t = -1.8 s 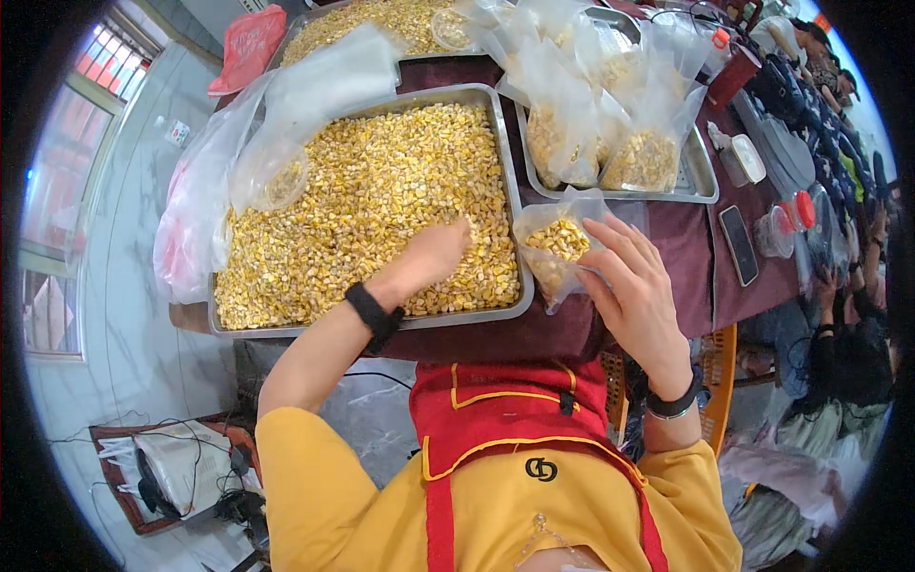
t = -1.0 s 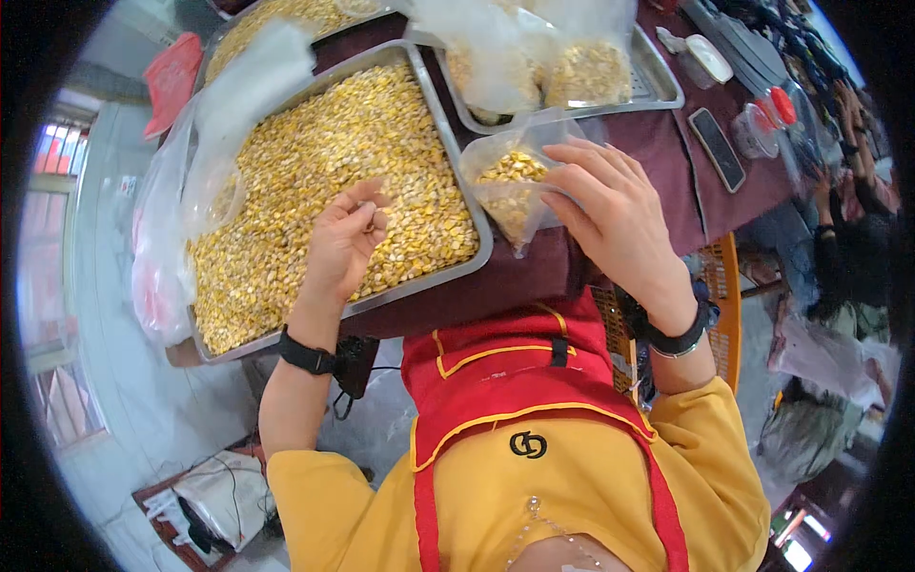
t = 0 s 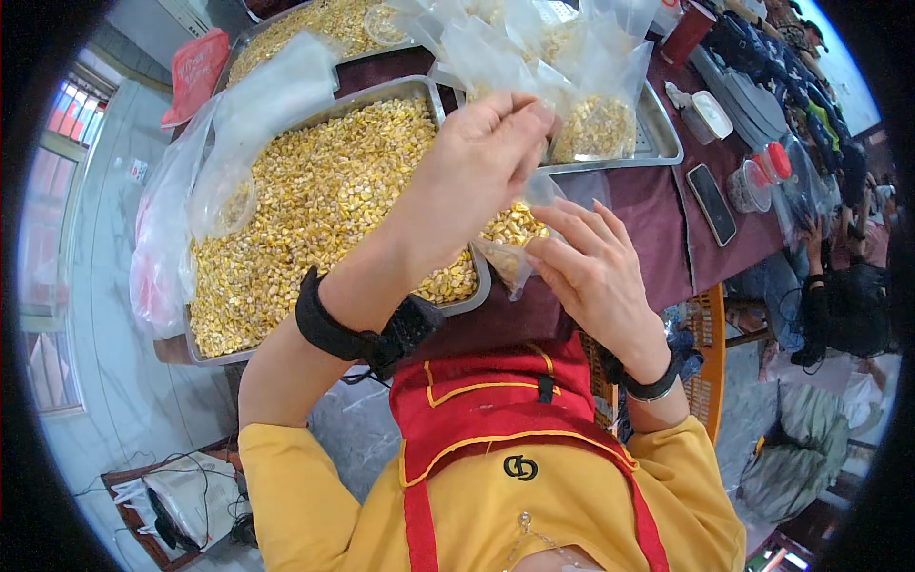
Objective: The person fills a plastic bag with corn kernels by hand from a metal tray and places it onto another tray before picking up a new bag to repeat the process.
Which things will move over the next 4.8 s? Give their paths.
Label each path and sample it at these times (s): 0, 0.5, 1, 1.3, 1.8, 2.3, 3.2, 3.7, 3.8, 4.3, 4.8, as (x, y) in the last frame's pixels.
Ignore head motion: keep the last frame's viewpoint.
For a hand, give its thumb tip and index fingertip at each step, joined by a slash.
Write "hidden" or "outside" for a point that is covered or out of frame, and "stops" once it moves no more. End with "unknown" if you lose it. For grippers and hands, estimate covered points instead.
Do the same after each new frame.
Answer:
left hand: (548, 124)/(560, 131) (523, 126)/(548, 126) (518, 137)/(545, 141) (367, 142)/(382, 132) (418, 213)/(416, 205) (417, 221)/(423, 200) (366, 190)/(362, 184) (382, 206)/(384, 191) (386, 206)/(393, 190) (439, 153)/(435, 146) (408, 204)/(411, 196)

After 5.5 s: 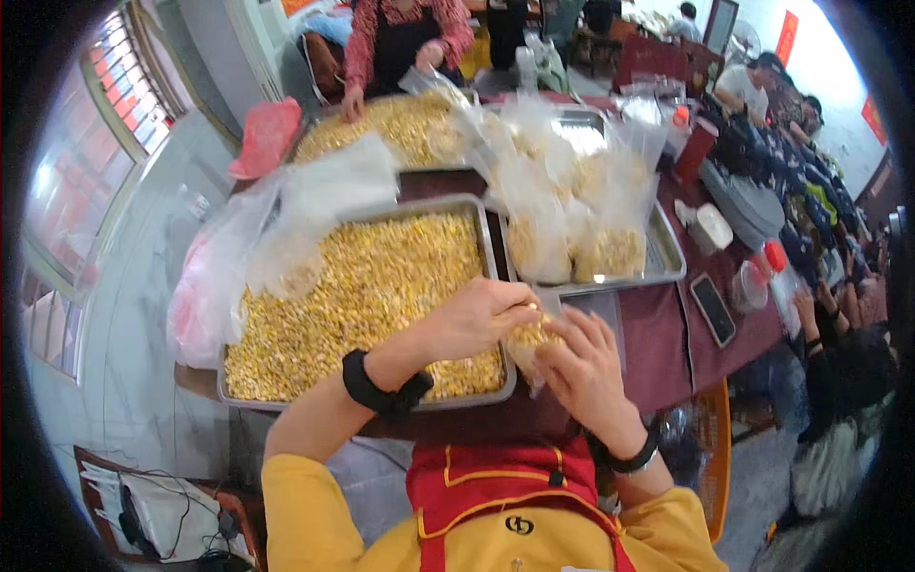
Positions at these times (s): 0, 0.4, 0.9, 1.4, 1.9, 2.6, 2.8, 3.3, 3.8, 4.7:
clear plastic bag of corn kernels: (530, 340) (536, 340) (545, 339) (538, 345) (549, 356) (544, 342) (543, 338) (535, 342) (543, 332) (518, 324)
left hand: (538, 315)/(531, 313) (545, 307)/(545, 293) (551, 298)/(568, 291) (554, 283)/(570, 278) (550, 332)/(570, 322) (463, 299)/(458, 285) (475, 327)/(481, 308) (481, 357)/(489, 346) (484, 377)/(484, 369) (439, 323)/(443, 325)
right hand: (540, 362)/(545, 352) (548, 357)/(552, 344) (556, 358)/(568, 355) (556, 358)/(559, 349) (553, 360)/(563, 355) unknown

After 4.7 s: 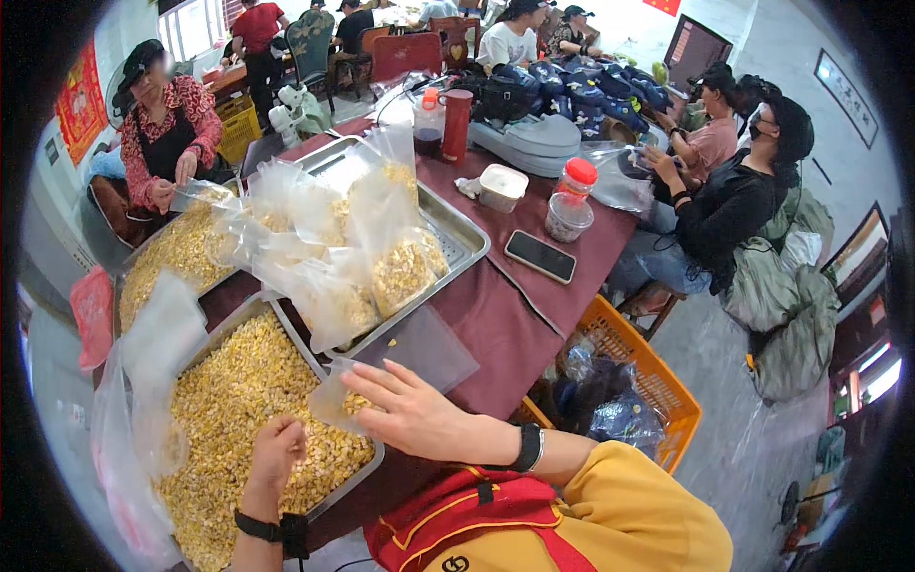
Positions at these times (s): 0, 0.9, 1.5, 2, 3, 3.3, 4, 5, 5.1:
clear plastic bag of corn kernels: (342, 399) (378, 391) (372, 406) (368, 391) (349, 395) (365, 393) (370, 394) (366, 400) (365, 401)
left hand: (295, 425)/(301, 424) (359, 380)/(355, 376) (348, 389)/(340, 377) (314, 377)/(324, 357) (316, 440)/(310, 438) (322, 433)/(319, 440) (322, 372)/(326, 356) (320, 468)/(314, 457) (323, 461)/(319, 453)
right hand: (379, 430)/(367, 416) (390, 422)/(393, 411) (394, 423)/(387, 413) (401, 417)/(398, 407) (384, 430)/(374, 417) (401, 426)/(392, 415) (406, 423)/(400, 414) unknown

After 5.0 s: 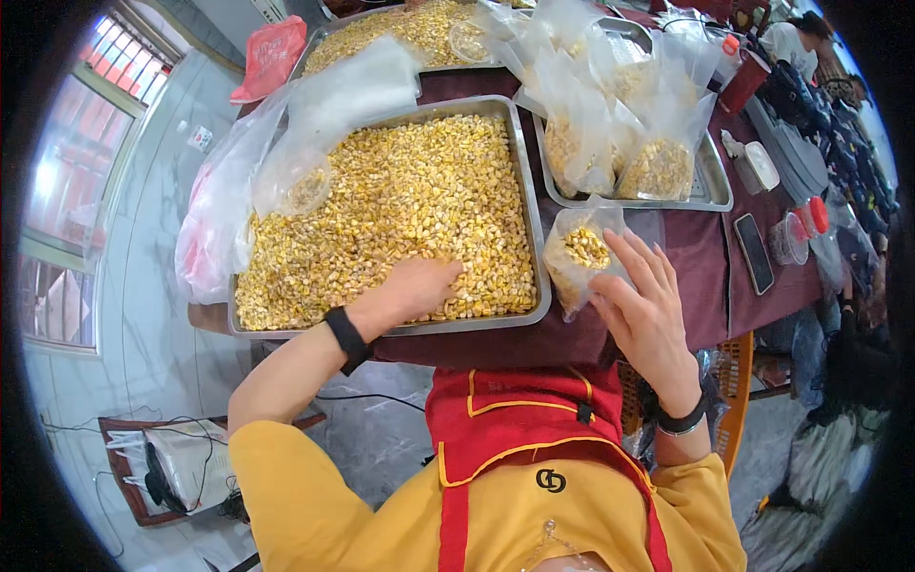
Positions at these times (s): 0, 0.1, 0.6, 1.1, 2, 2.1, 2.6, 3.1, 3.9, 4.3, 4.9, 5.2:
left hand: (454, 288)/(453, 274) (462, 284)/(461, 273) (460, 237)/(453, 232) (456, 217)/(450, 208) (466, 228)/(461, 236) (465, 235)/(465, 237) (474, 232)/(477, 238) (505, 191)/(517, 180) (606, 206)/(612, 201) (441, 198)/(449, 189) (486, 288)/(490, 271) (428, 207)/(426, 191)

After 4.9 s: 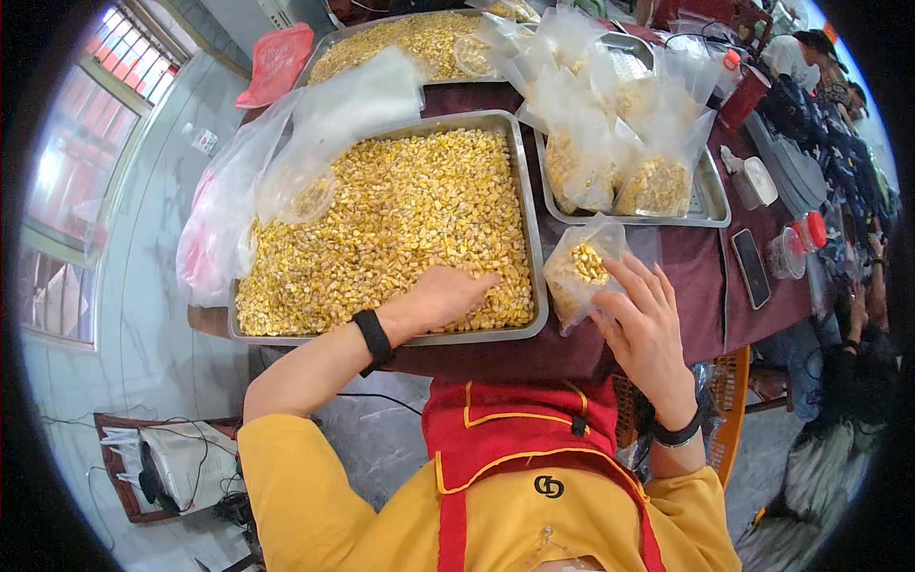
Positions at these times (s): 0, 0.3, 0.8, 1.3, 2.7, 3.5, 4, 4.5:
left hand: (484, 301)/(488, 284) (429, 220)/(427, 204) (454, 282)/(442, 277) (427, 281)/(425, 262) (428, 234)/(423, 223) (414, 245)/(413, 235) (445, 233)/(439, 231) (449, 241)/(445, 237)

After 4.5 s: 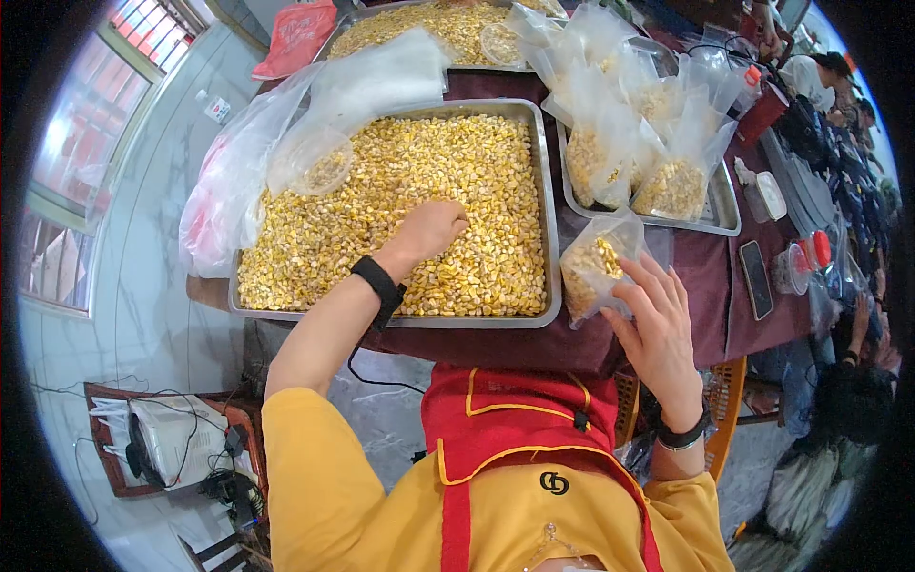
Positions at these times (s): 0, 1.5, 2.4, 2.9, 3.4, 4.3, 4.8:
left hand: (464, 225)/(459, 221) (478, 224)/(480, 218) (476, 207)/(478, 205) (614, 228)/(624, 223) (429, 256)/(432, 248) (423, 265)/(423, 247) (418, 258)/(422, 251)

